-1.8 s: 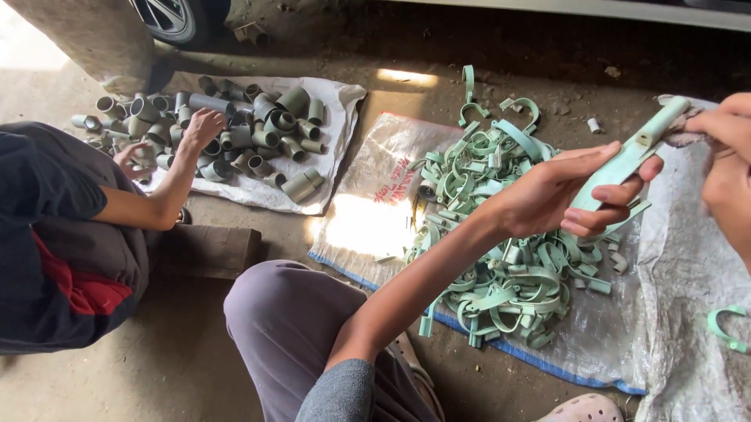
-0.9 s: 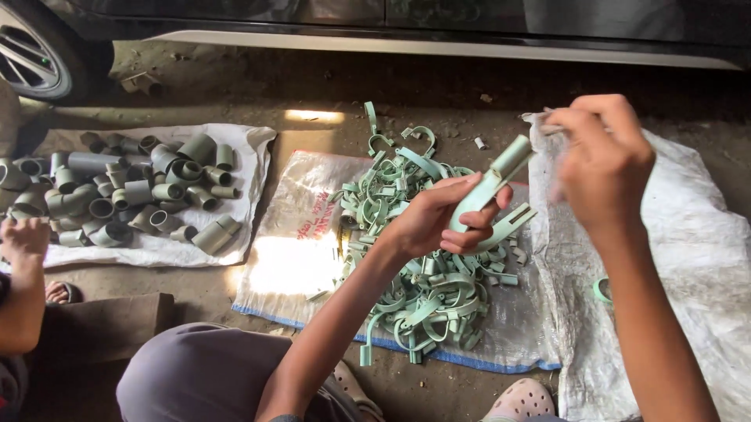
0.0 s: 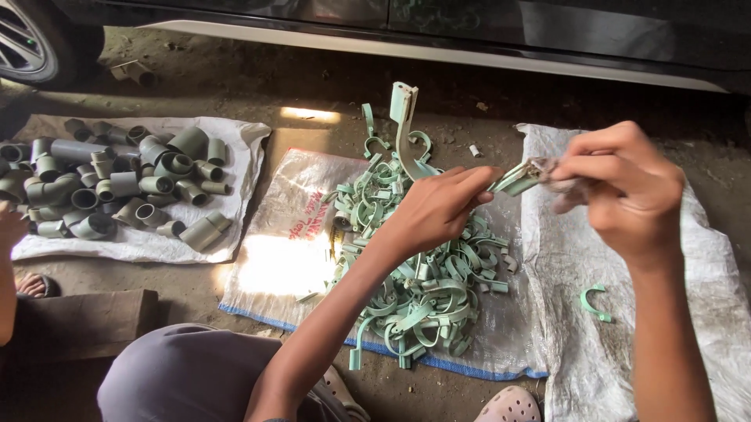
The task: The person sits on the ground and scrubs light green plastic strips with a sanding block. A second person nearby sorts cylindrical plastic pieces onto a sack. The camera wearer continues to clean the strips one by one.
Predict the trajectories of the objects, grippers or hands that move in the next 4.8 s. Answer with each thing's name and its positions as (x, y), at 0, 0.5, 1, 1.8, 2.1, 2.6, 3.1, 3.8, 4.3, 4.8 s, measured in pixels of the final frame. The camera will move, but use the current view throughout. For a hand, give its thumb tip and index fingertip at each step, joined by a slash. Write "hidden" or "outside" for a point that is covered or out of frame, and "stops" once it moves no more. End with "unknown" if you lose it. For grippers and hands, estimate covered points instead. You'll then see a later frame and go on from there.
pink cleaning cloth: (563, 188) (571, 186) (615, 206) (719, 253) (534, 204) (443, 203) (458, 200) (503, 189) (519, 258) (504, 223)
light green plastic pipe clamp: (425, 173) (376, 163) (464, 220) (590, 230) stops
blue-green plastic pipe clamp: (416, 165) (416, 165) (416, 165) (416, 165) (412, 163) (405, 161) (410, 142) (467, 121) (412, 221) (434, 213)
left hand: (484, 193)/(479, 195) (423, 173)/(427, 168) (525, 239)/(516, 235) (547, 224)/(560, 223) (438, 152)/(439, 159) (342, 207)/(345, 204) (353, 201)/(361, 197) (473, 125)/(496, 133) (405, 183)/(418, 186) (423, 170)/(429, 164)
right hand: (575, 164)/(557, 174) (547, 209)/(551, 150) (618, 163)/(616, 148) (733, 213)/(732, 197) (536, 155)/(529, 145) (418, 167)/(425, 158) (412, 149)/(419, 149) (479, 145)/(488, 129) (532, 213)/(503, 212) (511, 196)/(509, 188)

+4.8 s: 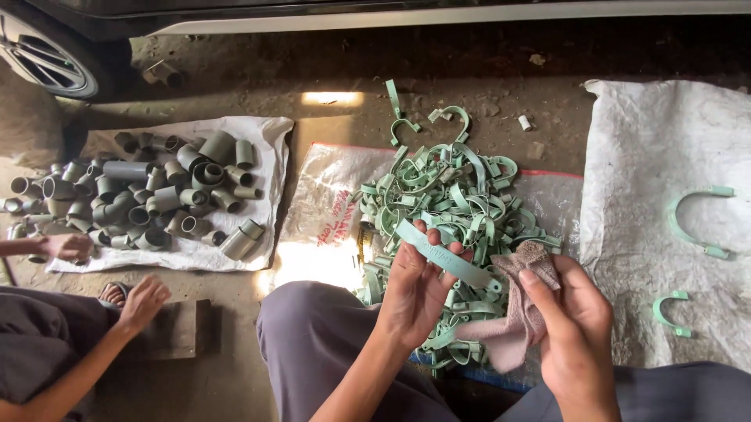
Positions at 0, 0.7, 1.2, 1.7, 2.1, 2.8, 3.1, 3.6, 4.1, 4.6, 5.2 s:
pink cleaning cloth: (516, 311) (489, 291) (475, 287) (472, 297) (486, 284) (476, 284) (546, 285) (505, 285) (521, 315) (551, 263) (551, 272)
blue-green plastic pipe clamp: (446, 259) (422, 257) (404, 272) (412, 270) (425, 268) (420, 264) (433, 253) (475, 281) (484, 289) (516, 296) (524, 288)
left hand: (411, 249)/(424, 230) (415, 265)/(416, 248) (428, 288)/(431, 271) (439, 285)/(444, 268) (442, 285)/(449, 266) (451, 289)/(459, 268) (465, 275)/(476, 280) (487, 323)/(519, 297) (497, 339)/(522, 329) (485, 342)/(520, 344) (501, 337)/(524, 347)
right hand: (527, 277)/(529, 257) (507, 263)/(510, 251) (487, 279)/(496, 270) (488, 273)/(491, 257) (495, 278)/(499, 264) (487, 268)/(493, 251) (569, 261)/(579, 245) (547, 283)/(507, 273) (539, 294)/(516, 306) (593, 264)/(556, 250) (592, 267)/(553, 264)

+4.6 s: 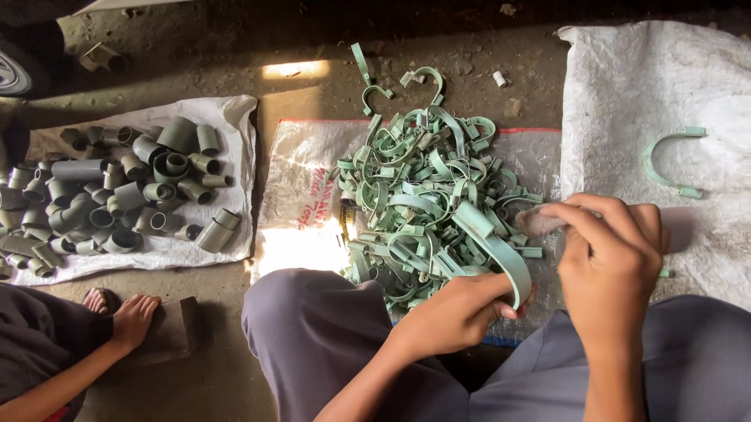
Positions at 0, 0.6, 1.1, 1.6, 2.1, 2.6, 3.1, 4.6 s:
pink cleaning cloth: (542, 223) (543, 233) (537, 246) (564, 216) (619, 181) (479, 267) (415, 270) (485, 318)
blue-green plastic pipe clamp: (507, 260) (515, 251) (502, 243) (516, 201) (558, 153) (434, 228) (345, 250) (409, 288)
left hand: (478, 310)/(514, 309) (495, 304)/(519, 312) (502, 292)/(510, 303) (535, 243)/(538, 257) (579, 216)/(585, 218) (449, 265)/(470, 246) (372, 299)/(397, 270) (402, 310)/(438, 287)
right hand: (584, 220)/(547, 209) (584, 223)/(545, 224) (582, 235)/(542, 219) (580, 221)/(577, 199) (632, 186)/(614, 175) (481, 243)/(470, 220) (416, 281)/(428, 254) (501, 308)/(487, 275)

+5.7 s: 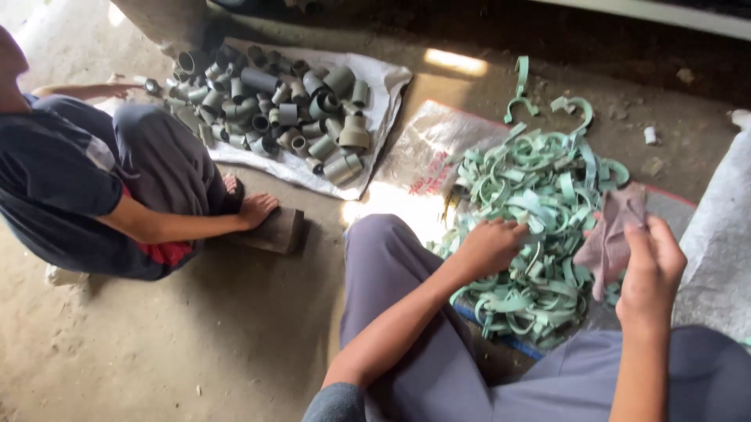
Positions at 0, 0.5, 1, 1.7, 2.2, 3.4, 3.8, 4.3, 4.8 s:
pink cleaning cloth: (613, 237) (628, 280) (639, 267) (657, 265) (667, 269) (638, 256) (632, 256) (655, 257) (616, 253)
blue-green plastic pipe clamp: (528, 223) (571, 238) (593, 257) (545, 214) (557, 222) (581, 227) (577, 231) (584, 238) (581, 241)
left hand: (514, 242)/(522, 235) (553, 252)/(560, 229) (589, 272)/(598, 244) (530, 220)/(542, 216) (548, 228)/(560, 224) (560, 240)/(566, 222) (561, 245)/(562, 222) (571, 256)/(573, 231) (571, 258)/(574, 235)
right hand: (628, 223)/(619, 216) (657, 261)/(652, 241) (646, 271)/(662, 256) (651, 259)/(656, 241) (666, 261)/(673, 255) (645, 263)/(645, 268) (635, 264)/(634, 268) (650, 255)/(648, 257) (617, 257)/(620, 250)

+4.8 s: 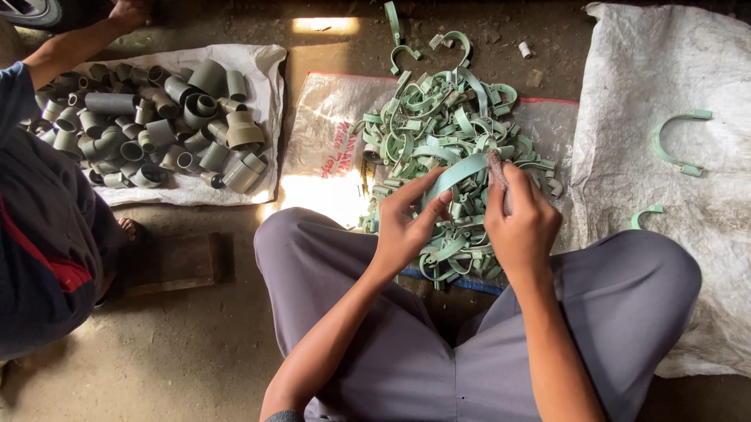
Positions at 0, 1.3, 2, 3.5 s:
pink cleaning cloth: (498, 173) (513, 159) (515, 172) (527, 218)
blue-green plastic pipe clamp: (455, 173) (456, 158) (464, 164) (475, 218)
left hand: (451, 194)/(447, 169) (442, 180)/(442, 159) (452, 187)/(449, 161) (449, 219)/(457, 212)
right hand: (500, 177)/(499, 169) (534, 162)/(516, 160) (528, 168)/(515, 158) (547, 195)/(511, 196)

